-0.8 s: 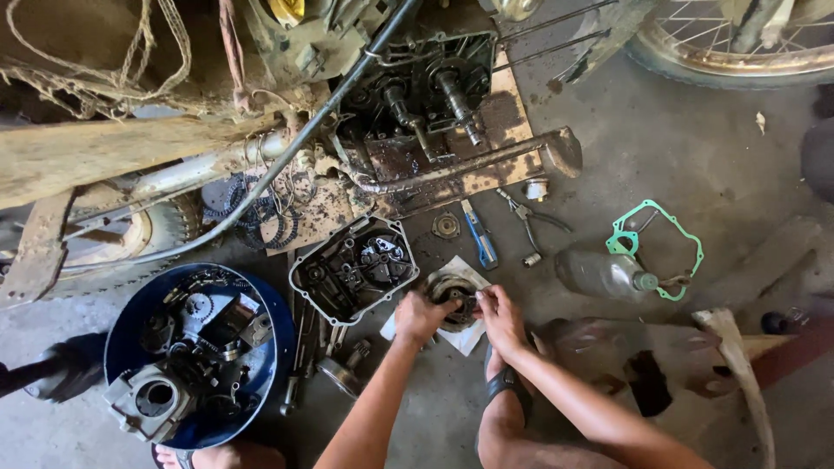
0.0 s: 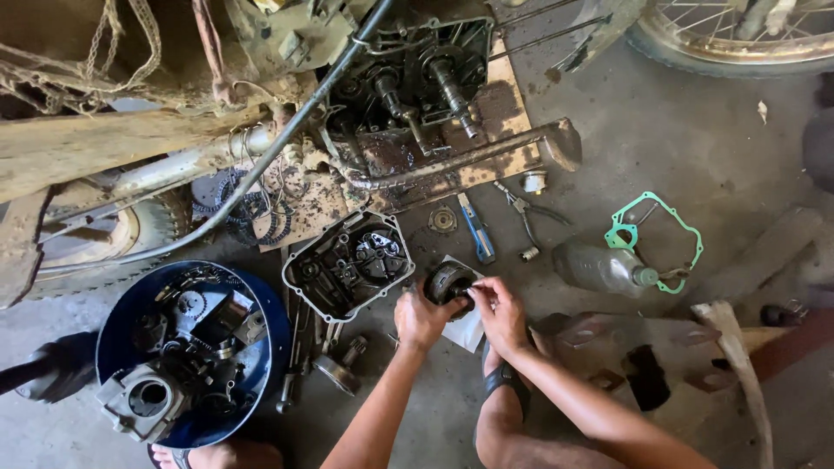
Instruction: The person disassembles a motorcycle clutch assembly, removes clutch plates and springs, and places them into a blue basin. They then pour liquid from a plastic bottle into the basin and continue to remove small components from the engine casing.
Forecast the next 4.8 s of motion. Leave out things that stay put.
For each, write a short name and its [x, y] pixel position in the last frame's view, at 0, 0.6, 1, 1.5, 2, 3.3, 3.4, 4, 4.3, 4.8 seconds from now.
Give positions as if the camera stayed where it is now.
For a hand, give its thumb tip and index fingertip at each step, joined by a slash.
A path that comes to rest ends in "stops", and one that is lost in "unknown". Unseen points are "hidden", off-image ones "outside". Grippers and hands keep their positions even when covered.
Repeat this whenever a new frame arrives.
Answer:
round metal clutch assembly: [452, 289] [452, 289] [452, 288] [453, 289] [452, 290] [449, 289] [449, 289] [449, 288] [445, 293] [445, 313]
left hand: [465, 301]/[436, 280] [464, 299]/[432, 280] [464, 301]/[432, 282] [467, 301]/[431, 280] [467, 303]/[431, 279] [462, 300]/[425, 281] [463, 301]/[424, 279] [458, 302]/[425, 282] [453, 300]/[423, 287] [441, 294]/[432, 304]
right hand: [473, 290]/[477, 286] [468, 297]/[472, 291] [469, 296]/[469, 289] [469, 297]/[470, 289] [469, 294]/[471, 290] [460, 294]/[468, 289] [462, 294]/[468, 289] [460, 292]/[465, 290] [458, 296]/[462, 293] [465, 309]/[465, 295]

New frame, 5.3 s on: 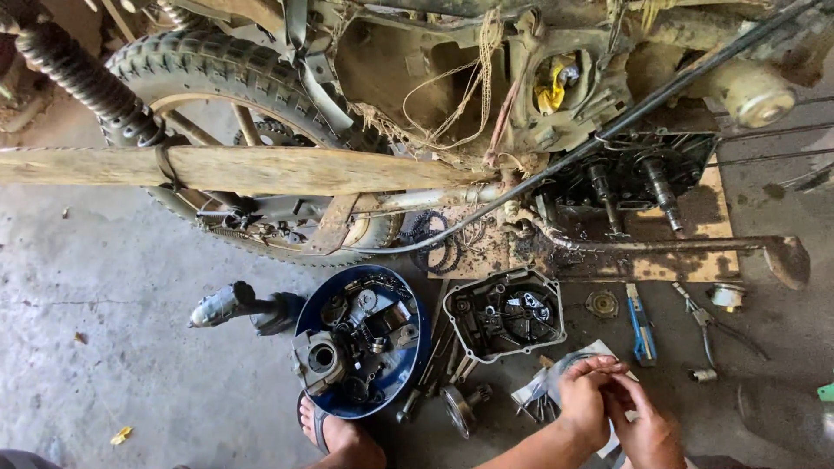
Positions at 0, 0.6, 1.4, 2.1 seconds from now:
round metal clutch assembly: [582, 380] [598, 383] [596, 375] [605, 383]
left hand: [606, 375]/[611, 363] [597, 382]/[595, 355] [587, 376]/[568, 344] [609, 392]/[584, 360]
right hand: [609, 400]/[617, 373] [632, 405]/[632, 404] [637, 390]/[642, 383] [625, 398]/[629, 387]

